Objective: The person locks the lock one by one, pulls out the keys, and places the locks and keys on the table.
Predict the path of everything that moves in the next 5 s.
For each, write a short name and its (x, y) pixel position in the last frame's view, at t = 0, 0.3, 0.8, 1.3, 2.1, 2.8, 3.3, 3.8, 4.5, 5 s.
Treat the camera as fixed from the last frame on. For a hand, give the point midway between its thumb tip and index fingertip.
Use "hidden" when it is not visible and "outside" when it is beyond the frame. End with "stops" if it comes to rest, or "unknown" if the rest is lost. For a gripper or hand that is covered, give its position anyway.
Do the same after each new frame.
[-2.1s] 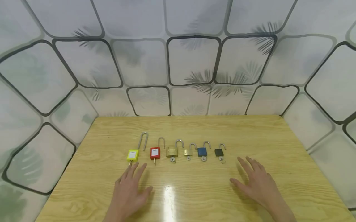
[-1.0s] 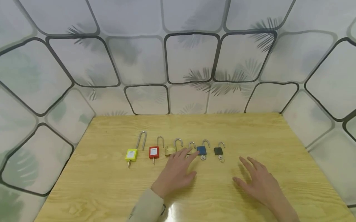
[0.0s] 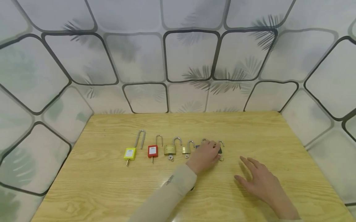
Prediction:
black padlock: (220, 150) (221, 151) (221, 155) (220, 156) (213, 154) (204, 160) (205, 162) (206, 163) (205, 159) (205, 156)
small silver key with ring: (221, 158) (221, 158) (221, 164) (220, 165) (211, 165) (202, 169) (204, 170) (205, 171) (204, 168) (203, 165)
left hand: (219, 150) (219, 152) (219, 156) (218, 160) (215, 157) (204, 160) (205, 162) (207, 163) (206, 159) (204, 155)
right hand: (236, 166) (237, 167) (237, 168) (238, 169) (236, 158) (216, 155) (211, 154) (208, 151) (207, 149) (206, 148)

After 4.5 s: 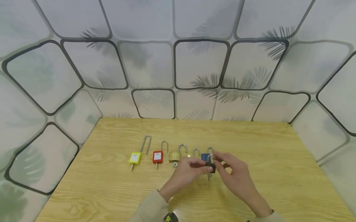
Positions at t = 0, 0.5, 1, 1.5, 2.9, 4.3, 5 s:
black padlock: (211, 167) (211, 164) (210, 164) (209, 164) (207, 164) (205, 160) (205, 159)
small silver key with ring: (209, 176) (209, 173) (208, 174) (207, 174) (207, 173) (204, 170) (205, 170)
left hand: (211, 167) (210, 163) (208, 163) (208, 162) (206, 162) (204, 158) (203, 156)
right hand: (213, 157) (212, 156) (209, 159) (209, 160) (207, 161) (204, 170) (205, 169)

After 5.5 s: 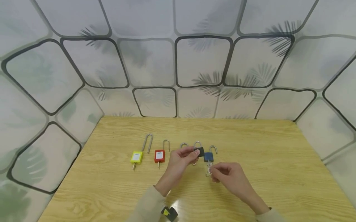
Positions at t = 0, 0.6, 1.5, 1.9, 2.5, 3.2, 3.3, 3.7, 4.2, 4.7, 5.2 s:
black padlock: (199, 152) (198, 154) (199, 155) (202, 156) (217, 153) (227, 155) stops
small silver key with ring: (209, 171) (228, 168) (229, 171) stops
left hand: (199, 150) (196, 153) (198, 153) (201, 154) (218, 149) (229, 151) (228, 151) (225, 155) (209, 159) (209, 161) (211, 159)
right hand: (209, 169) (229, 170) (231, 175) (233, 175) (236, 171) (241, 171) (241, 171) (241, 171) (242, 171) (240, 172) (238, 170)

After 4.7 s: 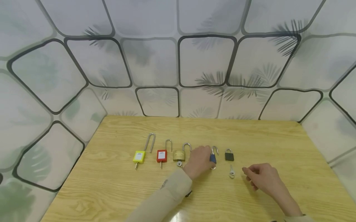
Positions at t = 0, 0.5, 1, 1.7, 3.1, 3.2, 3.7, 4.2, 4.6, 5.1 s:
blue padlock: (213, 158) (213, 157) (213, 155) (213, 163) (216, 166) (216, 166) (217, 167) (216, 168) stops
round-headed silver key with ring: (214, 167) (213, 166) (213, 164) (212, 173) (215, 176) (214, 176) (215, 177) (213, 179) stops
left hand: (211, 161) (214, 159) (213, 157) (211, 165) (215, 167) stops
right hand: (243, 173) (241, 172) (234, 154) (225, 152) (219, 155) (219, 158) (216, 160) (214, 163) stops

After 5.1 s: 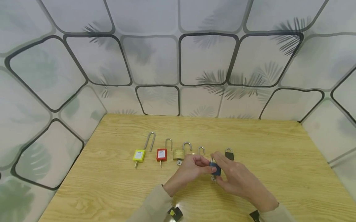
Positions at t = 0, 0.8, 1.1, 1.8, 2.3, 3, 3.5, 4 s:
blue padlock: (216, 169) (211, 159) (211, 158) (209, 159) (209, 157) (201, 149) (201, 151) (202, 153)
round-headed silver key with ring: (213, 178) (211, 169) (212, 170) (210, 170) (209, 168) (213, 176) stops
left hand: (214, 167) (208, 158) (208, 157) (207, 157) (206, 153) (198, 148) (199, 150) (200, 151)
right hand: (214, 165) (220, 170) (213, 170) (209, 171) (209, 170) (214, 179) (216, 178) (218, 178)

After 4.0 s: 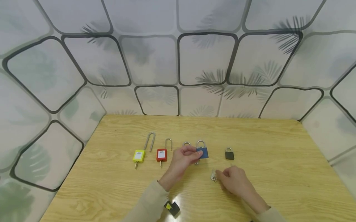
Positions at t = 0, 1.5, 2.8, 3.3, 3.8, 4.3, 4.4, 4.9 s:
blue padlock: (202, 153) (211, 156) stops
left hand: (200, 151) (211, 152) (206, 149) (196, 160) (196, 159) (197, 159) (197, 159) (197, 154)
right hand: (218, 177) (234, 174) stops

